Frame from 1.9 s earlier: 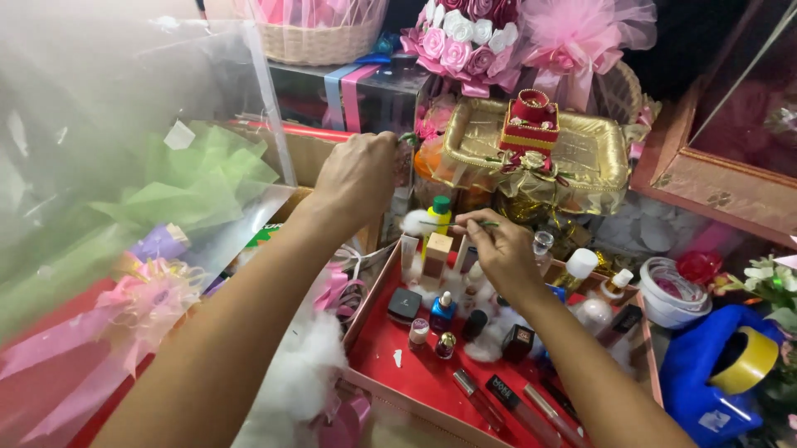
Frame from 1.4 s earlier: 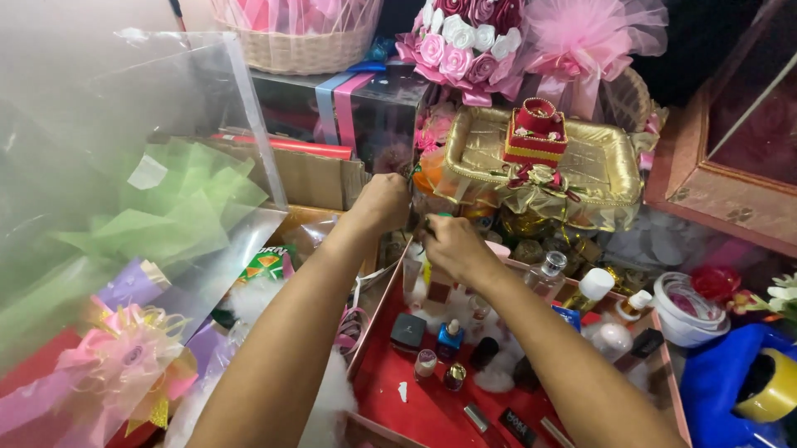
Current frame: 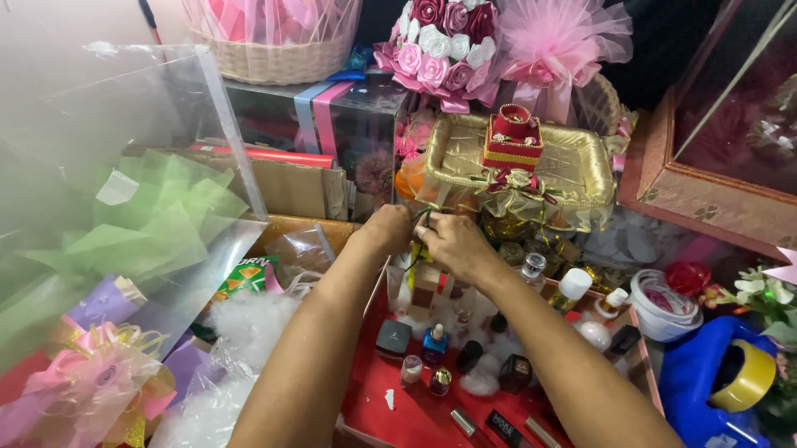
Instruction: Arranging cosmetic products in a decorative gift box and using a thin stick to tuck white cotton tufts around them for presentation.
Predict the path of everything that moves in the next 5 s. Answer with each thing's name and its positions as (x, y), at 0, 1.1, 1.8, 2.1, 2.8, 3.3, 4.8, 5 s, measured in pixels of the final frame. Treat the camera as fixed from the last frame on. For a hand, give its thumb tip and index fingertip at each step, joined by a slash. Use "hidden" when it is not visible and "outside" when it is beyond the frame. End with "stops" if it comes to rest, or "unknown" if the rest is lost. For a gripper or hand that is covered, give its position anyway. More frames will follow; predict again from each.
thin green stick: (421, 227) (420, 343) (319, 431) (333, 436) (369, 434) outside (530, 216) (491, 208)
thin green stick: hidden (344, 308) outside outside outside outside (406, 221) (431, 190)
white cotton tuft: hidden hidden hidden (302, 436) (301, 436) (306, 411) (481, 233) (465, 230)
left hand: (414, 241)/(407, 227) (298, 313)/(340, 299) outside outside outside outside (397, 216)/(421, 211) (424, 196)/(423, 199)
right hand: (419, 236)/(420, 243) (437, 320)/(420, 337) (324, 416)/(317, 426) (337, 435)/(336, 434) (387, 432)/(373, 432) outside (528, 215)/(507, 226) (491, 205)/(477, 215)

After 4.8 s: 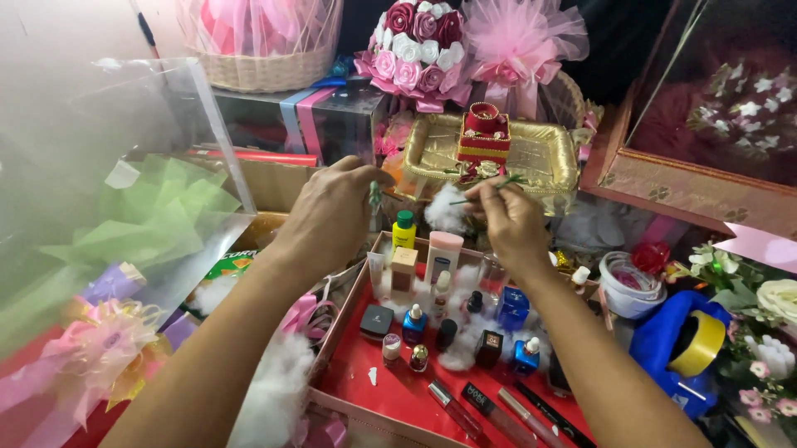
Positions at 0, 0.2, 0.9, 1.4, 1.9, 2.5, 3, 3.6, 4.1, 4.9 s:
thin green stick: (486, 192) (458, 190) (439, 199) (439, 203) (440, 206) (436, 205) (443, 198) (446, 206) (448, 197) (470, 179)
thin green stick: (375, 198) (405, 177) (432, 181) hidden hidden hidden hidden hidden hidden (435, 183)
left hand: (366, 194)/(389, 190) (399, 183)/(400, 186) (422, 203)/(418, 203) (421, 225)/(418, 221) (427, 239)/(422, 220) (427, 233)/(421, 224) (422, 243)/(423, 235) (424, 239)/(418, 229) (427, 241)/(421, 231) (417, 203)/(419, 198)
right hand: (483, 190)/(468, 202) (457, 186)/(446, 197) (433, 213)/(429, 216) (433, 213)/(434, 213) (435, 213)/(435, 214) (426, 214)/(430, 219) (437, 202)/(435, 202) (439, 213)/(437, 214) (438, 204)/(436, 204) (464, 184)/(458, 187)

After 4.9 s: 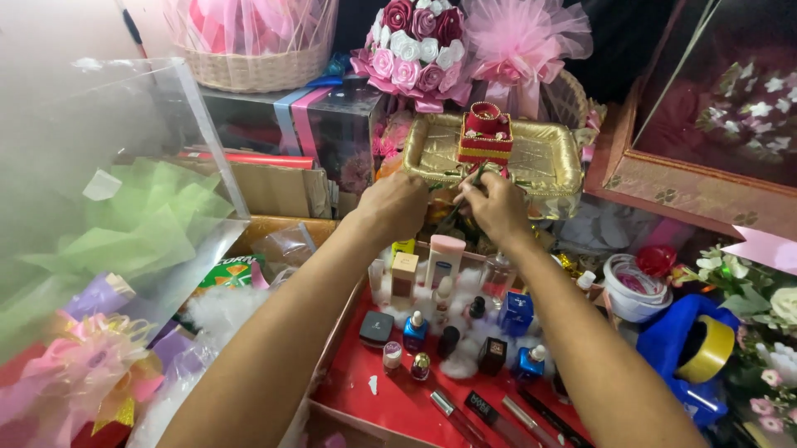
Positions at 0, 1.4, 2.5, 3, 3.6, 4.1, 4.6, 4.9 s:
thin green stick: (471, 184) (295, 299) (326, 299) (367, 287) (366, 298) (359, 313) (360, 326) (368, 325)
thin green stick: (433, 188) (231, 287) (268, 290) (316, 286) (331, 303) (329, 310) (334, 318) (331, 316)
white cotton tuft: hidden hidden (284, 330) (321, 351) (322, 362) (317, 381) (326, 395) (324, 401)
left hand: (416, 209)/(418, 204) (194, 317)/(212, 304) (247, 311)/(248, 323) (286, 314)/(290, 324) (298, 329)/(307, 337) (293, 338)/(304, 344) (303, 343)/(314, 349) (302, 345)/(309, 351)
right hand: (464, 189)/(457, 192) (309, 282)/(294, 300) (336, 281)/(324, 294) (382, 264)/(366, 281) (382, 275)/(369, 292) (359, 293)/(353, 307) (370, 290)/(363, 305) (386, 285)/(379, 298)

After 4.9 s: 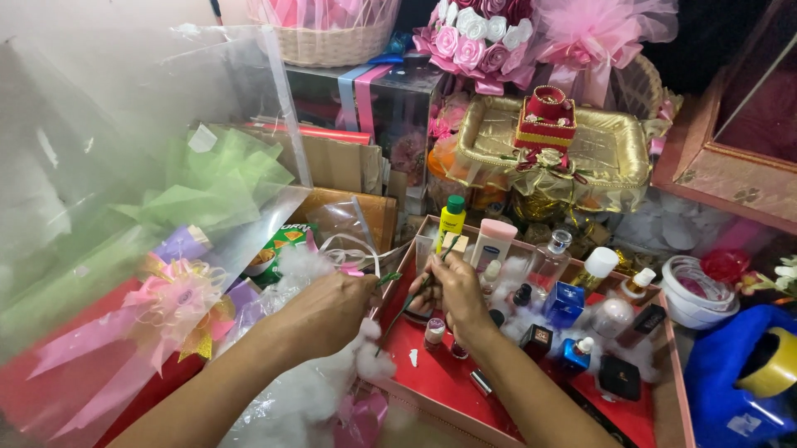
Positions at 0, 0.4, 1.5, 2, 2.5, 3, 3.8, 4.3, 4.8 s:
thin green stick: (417, 292) (412, 298) (622, 195) (526, 166) (483, 181) (485, 177) (486, 180) (498, 168) (490, 176)
thin green stick: (386, 279) (382, 280) (404, 168) (443, 105) (448, 143) (443, 161) (442, 171) (436, 178) (431, 155)
white cotton tuft: (372, 357) (368, 359) (512, 199) hidden hidden hidden hidden hidden hidden
left hand: (358, 302)/(364, 309) (356, 301)/(358, 312) (388, 191)/(380, 199) (437, 126)/(437, 135) (451, 176)/(448, 168) (456, 179)/(448, 186) (451, 182)/(446, 187) (440, 191)/(438, 197) (439, 167)/(433, 174)
right hand: (437, 256)/(429, 268) (429, 263)/(423, 276) (671, 187)/(650, 189) (525, 164)/(514, 170) (479, 183)/(474, 191) (479, 184)/(474, 183) (481, 185)/(475, 186) (490, 176)/(485, 174) (483, 186)/(479, 186)

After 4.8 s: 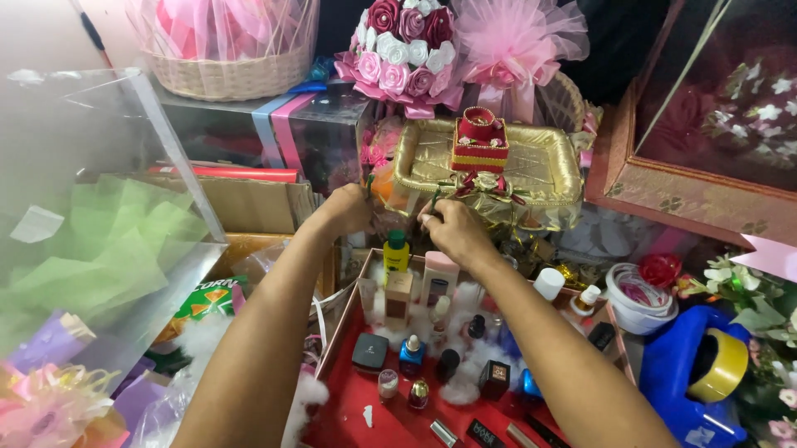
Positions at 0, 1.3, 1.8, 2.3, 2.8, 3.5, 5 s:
thin green stick: (428, 212) (312, 394) (321, 396) (293, 418) (336, 371) (317, 414) outside
thin green stick: (367, 189) (282, 392) (263, 404) (264, 403) (259, 405) (257, 401) (419, 353)
white cotton tuft: hidden hidden (270, 393) (273, 403) (273, 385) (289, 386) (470, 420)
left hand: (377, 202)/(372, 209) (222, 430)/(244, 437) (207, 445)/outside (208, 444)/(234, 444) (209, 439)/outside (235, 422)/(219, 446) (405, 371)/(390, 389)
right hand: (422, 223)/(419, 222) (311, 382)/(309, 393) (327, 394)/(320, 397) (289, 421)/(283, 425) (343, 372)/(333, 377) (311, 414)/(300, 411) outside

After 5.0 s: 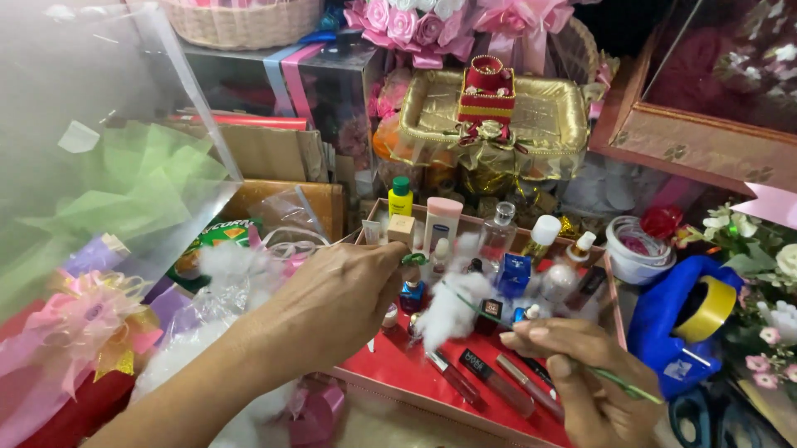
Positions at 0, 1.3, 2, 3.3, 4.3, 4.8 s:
thin green stick: (548, 348) (392, 260) (389, 266) (391, 260) (369, 277) (384, 271)
thin green stick: (411, 259) (382, 236) (377, 232) (371, 254) (365, 257) (357, 256)
white cotton tuft: (451, 309) (351, 299) (360, 288) hidden hidden hidden
left hand: (398, 273)/(384, 288) (354, 254)/(356, 256) (352, 255)/(357, 256) (354, 284)/(359, 283) (342, 281)/(340, 289) (336, 284)/(347, 288)
right hand: (557, 358)/(534, 333) (378, 258)/(367, 269) (377, 263)/(366, 269) (389, 255)/(384, 265) (374, 293)/(361, 285) (382, 277)/(369, 266)

